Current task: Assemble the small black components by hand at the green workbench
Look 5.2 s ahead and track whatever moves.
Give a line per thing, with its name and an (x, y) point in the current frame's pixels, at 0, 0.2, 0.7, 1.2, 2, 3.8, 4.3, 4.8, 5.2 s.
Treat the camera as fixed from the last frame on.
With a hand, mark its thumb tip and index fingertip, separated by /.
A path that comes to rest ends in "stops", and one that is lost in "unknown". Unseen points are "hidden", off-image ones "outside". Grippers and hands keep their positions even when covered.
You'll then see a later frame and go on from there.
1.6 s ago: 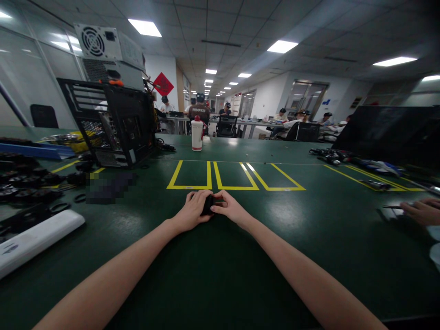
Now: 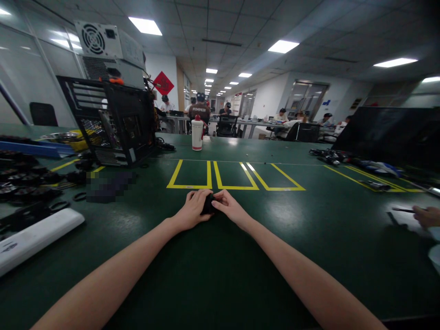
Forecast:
black cylindrical component: (208, 204) (208, 204) (208, 203) (206, 202) (197, 198) hidden (194, 221) (213, 196) (212, 199)
left hand: (211, 214)/(214, 193) (210, 214)/(214, 194) (211, 214)/(215, 194) (210, 212)/(212, 193) (203, 205)/(202, 192) unknown
right hand: (214, 203)/(215, 198) (214, 207)/(214, 198) (214, 202)/(214, 197) (213, 208)/(212, 197) (216, 213)/(216, 197) (238, 207)/(236, 205) (222, 197)/(221, 198) (218, 194)/(216, 190) (218, 200)/(216, 192)

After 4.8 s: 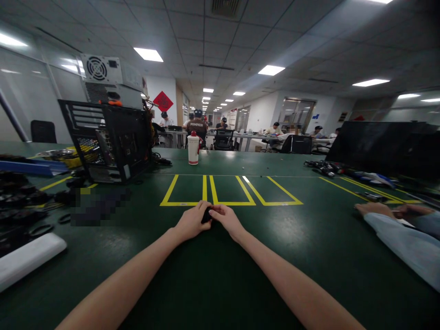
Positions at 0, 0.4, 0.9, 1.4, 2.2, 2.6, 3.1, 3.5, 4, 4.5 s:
left hand: (211, 221)/(212, 208) (211, 228)/(211, 206) stops
right hand: (212, 212)/(210, 207) (211, 219)/(210, 210) (210, 220)/(209, 215) (209, 225)/(209, 215) (210, 219)/(208, 214) stops

